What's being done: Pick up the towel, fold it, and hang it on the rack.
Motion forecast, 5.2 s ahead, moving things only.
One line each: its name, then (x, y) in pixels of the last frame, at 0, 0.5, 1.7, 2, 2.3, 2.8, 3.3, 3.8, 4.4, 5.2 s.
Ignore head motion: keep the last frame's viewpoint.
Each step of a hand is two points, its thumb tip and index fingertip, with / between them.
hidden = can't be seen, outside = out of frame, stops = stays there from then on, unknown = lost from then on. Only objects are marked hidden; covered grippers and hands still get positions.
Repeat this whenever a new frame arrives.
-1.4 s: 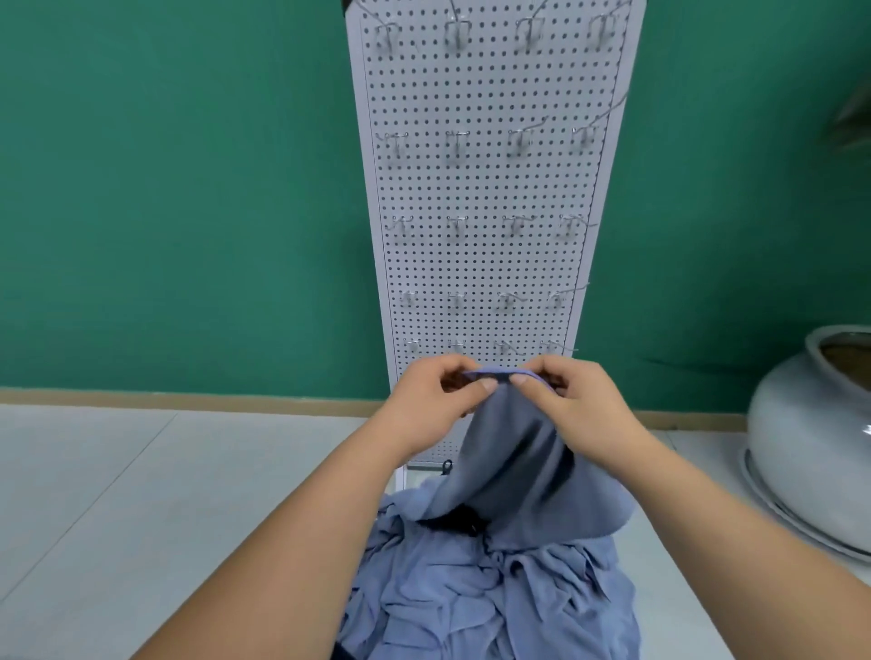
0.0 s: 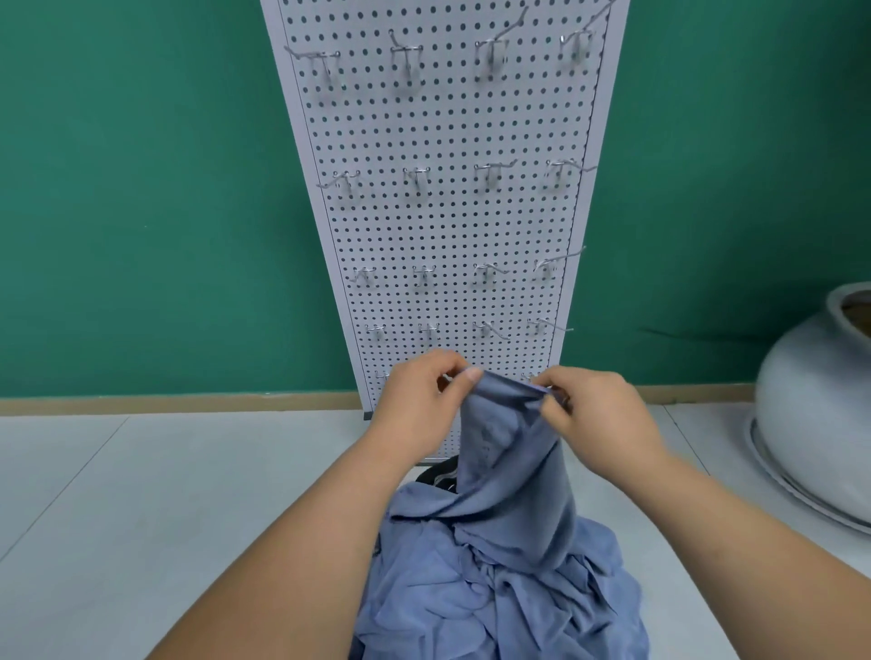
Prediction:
blue towel: (512, 474) (490, 402) (500, 453) (526, 488) (520, 480) (487, 435) (512, 478) (503, 485) (480, 446) (473, 418)
left hand: (475, 368)/(472, 384) (356, 335)/(366, 346) (438, 380)/(446, 380) (509, 406)/(517, 398) (467, 374)/(471, 380) (425, 368)/(426, 364) (487, 387)/(493, 369) (496, 397)/(503, 383) (379, 342)/(386, 335) (326, 350)/(334, 351)
right hand: (552, 401)/(540, 395) (626, 376)/(613, 367) (558, 388)/(555, 387) (521, 404)/(519, 405) (539, 411)/(542, 411) (556, 381)/(552, 377) (502, 405)/(519, 410) (508, 413)/(527, 419) (557, 431)/(570, 436) (611, 360)/(613, 356)

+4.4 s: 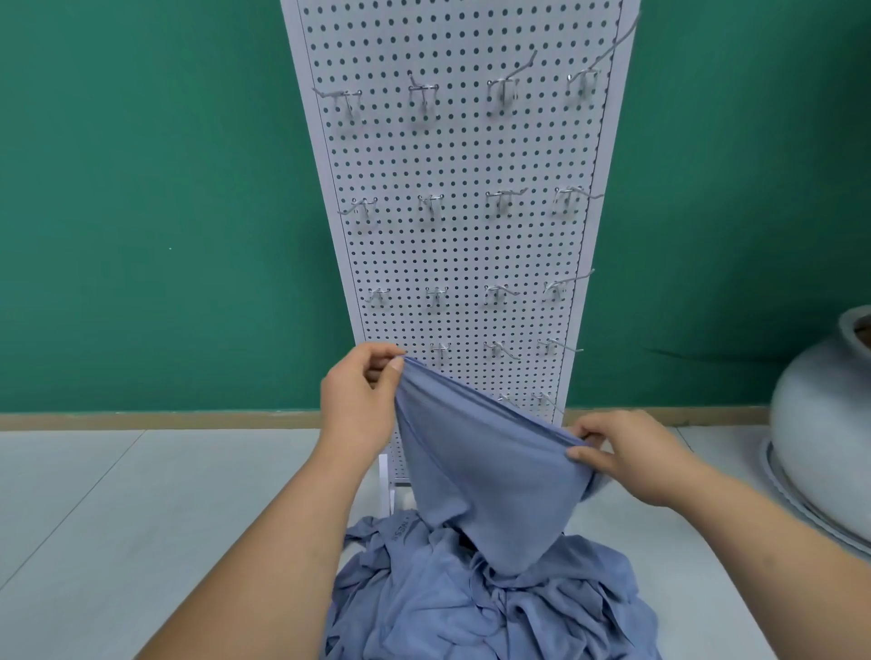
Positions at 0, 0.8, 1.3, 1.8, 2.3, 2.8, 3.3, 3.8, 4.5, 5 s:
blue towel: (493, 465) (486, 437) (497, 422) (511, 481) (513, 481) (513, 495) (561, 467) (525, 469) (524, 490) (490, 485)
left hand: (395, 361)/(401, 355) (342, 369)/(351, 370) (356, 370)/(356, 374) (448, 372)/(450, 371) (504, 391)/(504, 385) (494, 414)/(517, 406) (456, 432)/(453, 418) (475, 396)/(472, 394) (503, 449)/(497, 416) (504, 393)/(510, 389)
right hand: (569, 452)/(582, 456) (622, 381)/(624, 378) (635, 345)/(624, 372) (569, 371)/(562, 375) (523, 392)/(517, 385) (511, 417)/(519, 402) (577, 385)/(566, 374) (586, 394)/(575, 385) (513, 425)/(499, 407) (490, 453)/(489, 414)

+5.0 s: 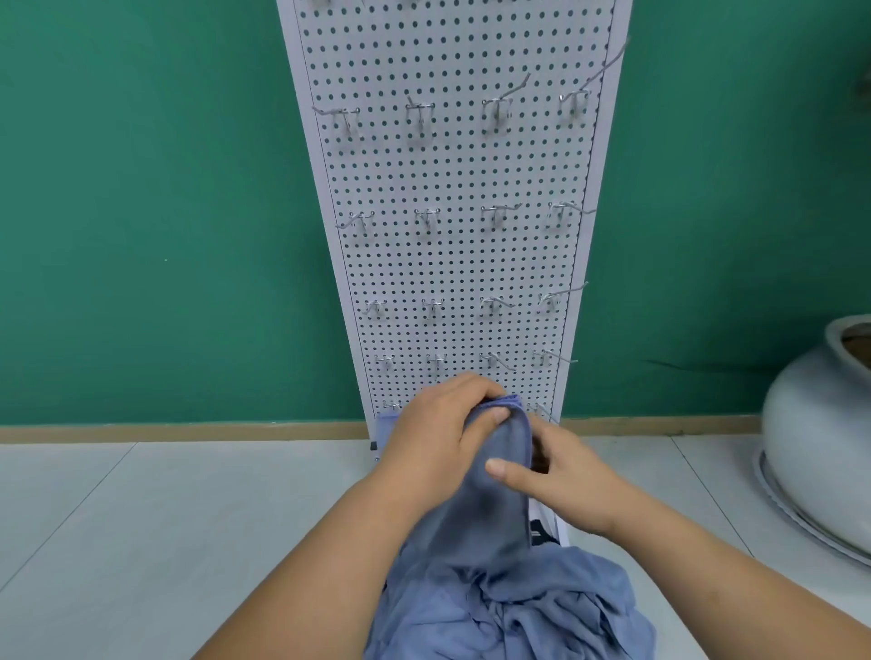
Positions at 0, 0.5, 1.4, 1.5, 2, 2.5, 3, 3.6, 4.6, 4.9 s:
blue towel: (487, 497) (479, 447) (495, 444) (497, 443) (500, 423) (501, 422) (488, 399) (357, 290) outside outside
left hand: (500, 404)/(506, 401) (379, 368)/(385, 374) (389, 404)/(391, 385) (402, 405)/(403, 389) (397, 407)/(395, 416) (399, 394)/(390, 414) (477, 403)/(459, 382) (386, 335)/(385, 291) outside (283, 52)/outside
right hand: (487, 465)/(486, 426) (570, 451)/(584, 465) (586, 409)/(580, 397) (580, 414)/(579, 399) (594, 410)/(593, 405) (581, 401)/(591, 394) (502, 412)/(519, 385) (400, 323)/(404, 270) outside (323, 38)/outside

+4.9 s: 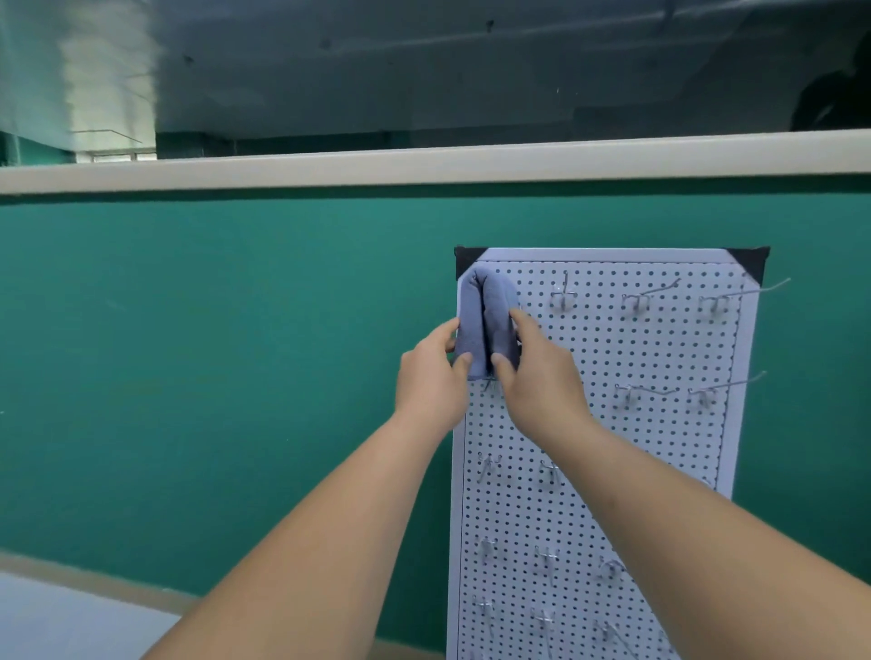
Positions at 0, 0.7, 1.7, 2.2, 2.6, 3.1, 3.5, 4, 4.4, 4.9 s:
blue towel: (486, 316) hidden hidden (551, 540) stops
left hand: (467, 354)/(463, 318) outside outside outside outside outside outside outside outside outside
right hand: (503, 354)/(511, 313) outside outside outside outside outside outside outside outside outside

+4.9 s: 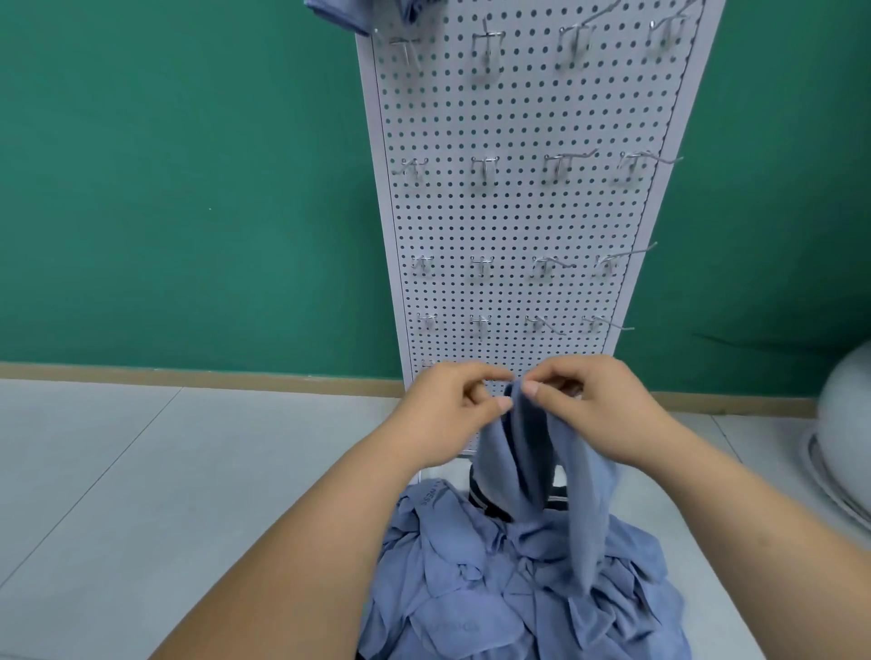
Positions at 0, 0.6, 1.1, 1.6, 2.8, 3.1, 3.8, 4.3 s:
blue towel: (542, 469) (523, 459) (505, 468) (512, 435) (511, 486) (521, 498) (493, 428) (519, 432)
left hand: (505, 399)/(511, 379) (487, 402)/(492, 375) (459, 373)/(459, 379) (454, 381)/(460, 370) (504, 392)/(508, 379) (511, 403)/(511, 400) (400, 360)/(402, 361) (405, 358)/(410, 355)
right hand: (527, 389)/(523, 394) (547, 393)/(547, 396) (571, 397)/(574, 405) (562, 391)/(546, 385) (532, 407)/(535, 414) (525, 411)/(532, 414) (601, 407)/(609, 405) (633, 373)/(636, 352)

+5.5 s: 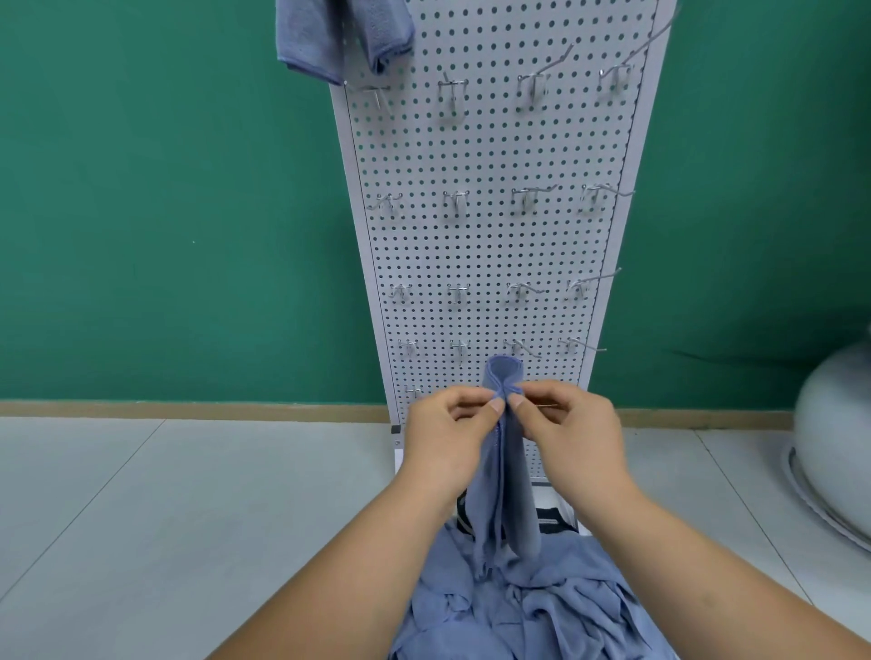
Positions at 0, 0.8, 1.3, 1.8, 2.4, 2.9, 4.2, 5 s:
blue towel: (504, 469) (520, 486) (498, 470) (492, 527) (488, 446) (514, 419) (518, 409) (501, 390)
left hand: (498, 402)/(497, 397) (446, 415)/(448, 411) (441, 434)/(451, 410) (497, 420)/(498, 414) (395, 373)/(401, 368) (389, 363)/(396, 375) (415, 387)/(413, 398) (472, 387)/(466, 367)
right hand: (514, 399)/(513, 390) (539, 403)/(531, 391) (540, 424)/(538, 424) (499, 423)/(501, 408) (569, 462)/(590, 464) (607, 365)/(606, 372) (603, 395)/(615, 398) (535, 378)/(538, 361)

